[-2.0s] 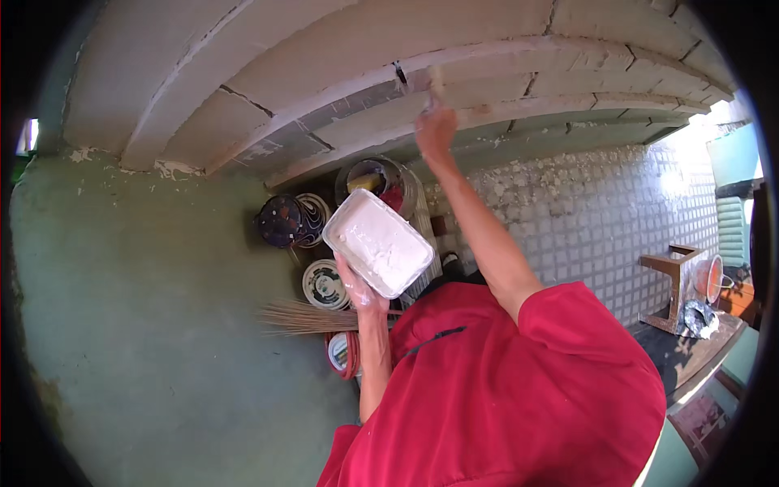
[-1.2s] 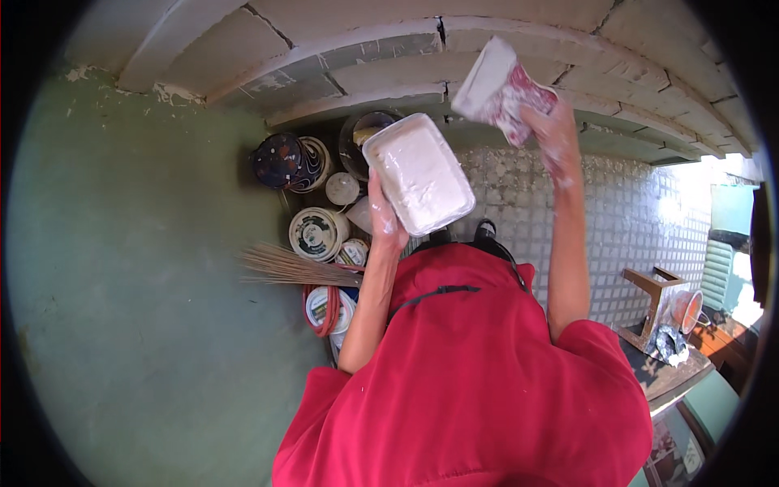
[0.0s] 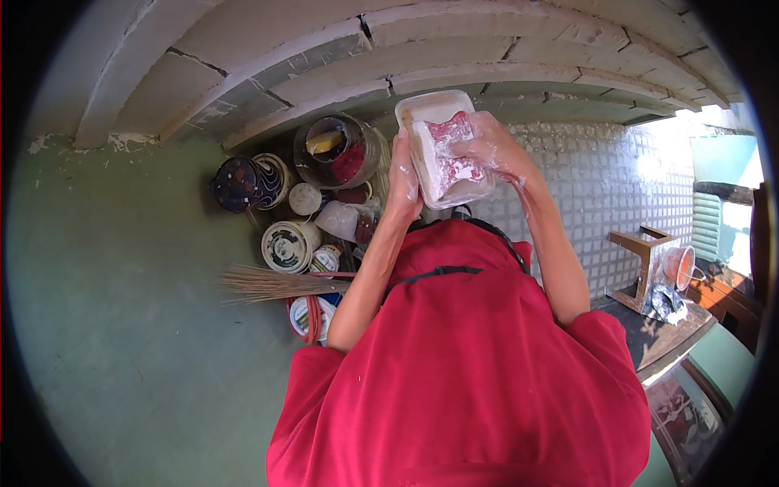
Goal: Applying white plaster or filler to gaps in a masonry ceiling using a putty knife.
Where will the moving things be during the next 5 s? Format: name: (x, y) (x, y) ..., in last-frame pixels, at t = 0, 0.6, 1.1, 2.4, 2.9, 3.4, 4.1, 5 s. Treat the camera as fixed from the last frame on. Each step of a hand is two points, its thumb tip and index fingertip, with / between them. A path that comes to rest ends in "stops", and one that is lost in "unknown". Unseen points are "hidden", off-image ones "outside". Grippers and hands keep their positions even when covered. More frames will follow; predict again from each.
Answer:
rectangular plastic tub of white plaster: (443, 149) (458, 126) (457, 98) (462, 91) (452, 124) (441, 160) (415, 179) (403, 192)
plaster-covered red putty knife: (446, 152) (487, 119) (474, 71) (489, 44) (482, 29) (499, 30) (458, 30) (483, 36)
left hand: (400, 133)/(427, 127) (412, 108)/(439, 104) (418, 83)/(434, 78) (425, 78)/(440, 76) (417, 115)/(433, 111) (404, 152)/(426, 144) (378, 178)/(398, 164) (367, 193)/(385, 178)
right hand: (455, 151)/(450, 141) (507, 121)/(494, 107) (494, 77)/(484, 64) (502, 43)/(491, 38) (496, 20)/(489, 20) (513, 22)/(502, 22) (472, 20)/(465, 23) (506, 49)/(500, 40)

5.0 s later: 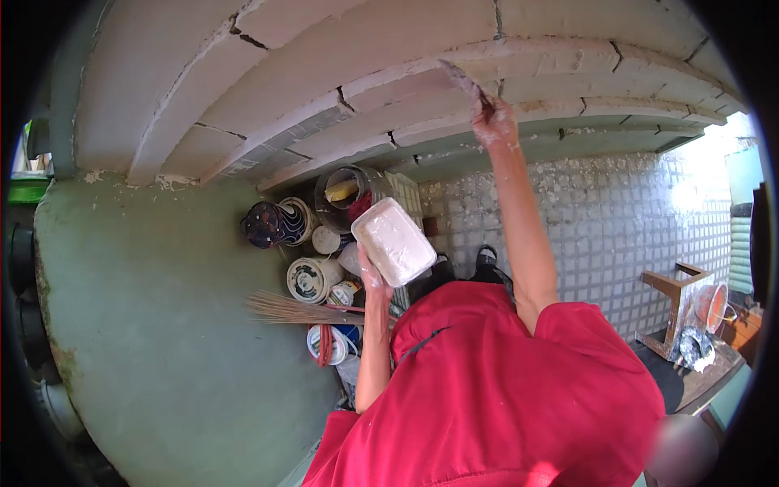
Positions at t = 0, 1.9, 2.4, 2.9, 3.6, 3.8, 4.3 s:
rectangular plastic tub of white plaster: (393, 242) hidden (410, 232) (407, 234) (415, 230) (417, 234) (379, 262)
plaster-covered red putty knife: (465, 84) (550, 67) (581, 88) (596, 68) (592, 94) (560, 76) (459, 85)
right hand: (490, 94)/(482, 85) (561, 52)/(554, 55) (592, 74)/(583, 76) (605, 58)/(596, 62) (589, 96)/(585, 91) (556, 92)/(557, 77) (453, 110)/(457, 84)

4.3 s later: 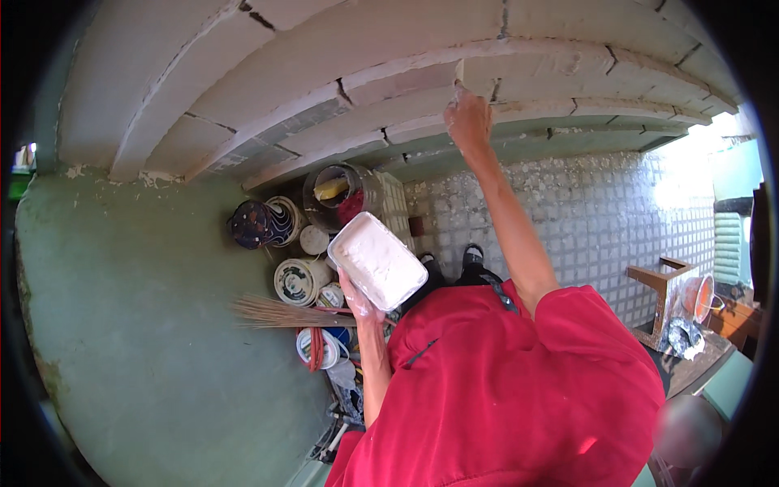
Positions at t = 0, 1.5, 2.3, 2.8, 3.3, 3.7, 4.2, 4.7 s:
rectangular plastic tub of white plaster: (377, 261) (369, 260) (346, 270) (345, 266) (376, 247) (390, 248) (394, 248) hidden
plaster-covered red putty knife: (459, 83) (469, 105) (428, 110) (401, 120) (569, 98) (485, 70) (493, 74) (545, 81)
left hand: (337, 268)/(356, 244) (329, 264)/(349, 242) (308, 275)/(328, 253) (305, 271)/(324, 250) (334, 248)/(354, 227) (348, 248)/(368, 226) (351, 251)/(369, 227) unknown
right hand: (453, 107)/(457, 82) (472, 116)/(471, 109) (426, 127)/(425, 117) (406, 139)/(403, 136) (554, 102)/(554, 98) (477, 92)/(481, 87) (477, 88)/(482, 84) (528, 94)/(533, 78)

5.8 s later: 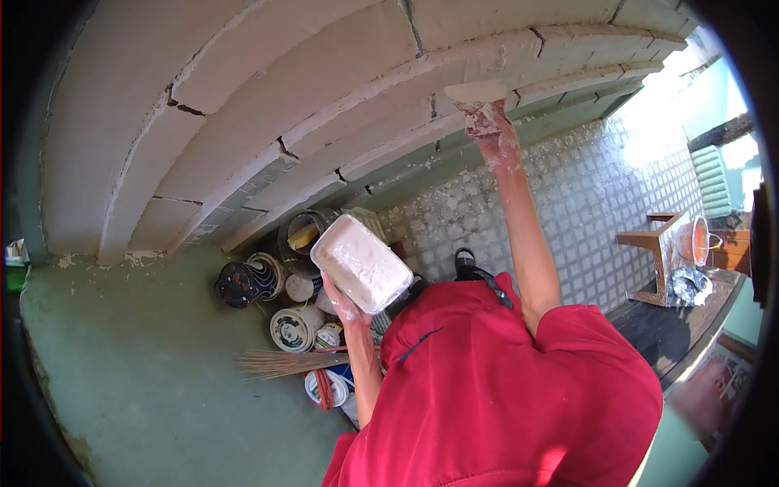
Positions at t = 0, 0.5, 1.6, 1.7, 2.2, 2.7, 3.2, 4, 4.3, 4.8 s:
rectangular plastic tub of white plaster: (362, 264) (357, 275) (363, 266) (370, 263) (393, 245) (404, 232) (403, 225) (458, 185) (503, 182) (511, 179)
plaster-covered red putty knife: (478, 105) (463, 77) (493, 77) (462, 86) (544, 62) (500, 75) (503, 74) (556, 76) (551, 67) (554, 46)
left hand: (322, 273)/(338, 249) (318, 287)/(333, 262) (321, 273)/(337, 250) (330, 267)/(346, 243) (352, 249)/(367, 226) (364, 231)/(380, 210) (363, 222)/(380, 203) (421, 178)/(433, 168) (469, 176)/(473, 166) (483, 179)/(483, 166)
right hand: (491, 111)/(484, 99) (462, 99)/(461, 74) (484, 95)/(482, 68) (463, 106)/(460, 77) (540, 84)/(543, 57) (506, 94)/(503, 67) (503, 95)/(503, 71) (565, 78)/(558, 69) (560, 67)/(555, 62) (564, 44)/(562, 43)

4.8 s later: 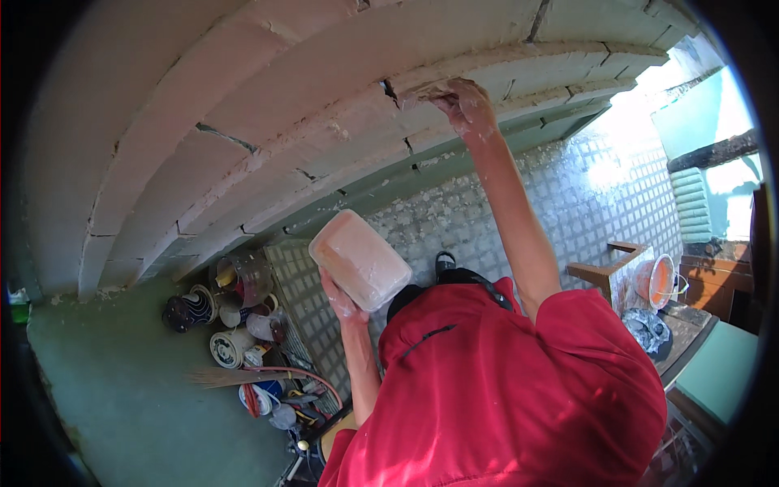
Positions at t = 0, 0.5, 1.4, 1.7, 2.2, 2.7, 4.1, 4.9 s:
plaster-covered red putty knife: (433, 93) (432, 97) (455, 96) (475, 108) (478, 97) (509, 102) (478, 88) (417, 106)
right hand: (448, 86)/(447, 86) (443, 93)/(442, 91) (466, 92)/(460, 86) (486, 102)/(479, 98) (494, 93)/(486, 91) (521, 95)/(514, 92) (482, 112)/(475, 88) (423, 134)/(415, 103)

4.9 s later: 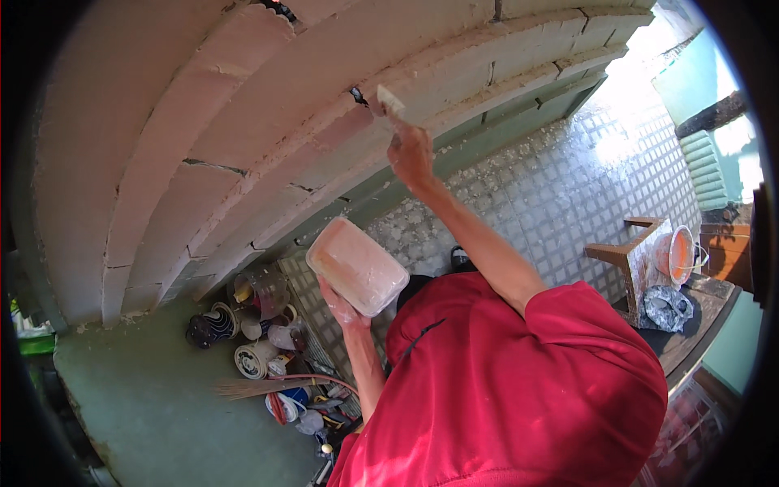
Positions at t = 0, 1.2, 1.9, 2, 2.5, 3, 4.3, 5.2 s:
rectangular plastic tub of white plaster: (357, 267) (338, 288) (328, 292) (327, 292) (324, 293) (322, 294) (310, 284) (330, 267)
plaster-covered red putty knife: (392, 107) (371, 103) (444, 93) (427, 94) (415, 97) (394, 93) (386, 117) (479, 112)
left hand: (317, 275)/(332, 250) (299, 298)/(314, 272) (290, 303)/(306, 276) unknown
right hand: (403, 134)/(389, 105) (380, 132)/(365, 98) (442, 123)/(437, 90) (441, 118)/(433, 85) (410, 134)/(401, 99) (396, 130)/(388, 91) (401, 142)/(388, 115) (478, 119)/(480, 106)

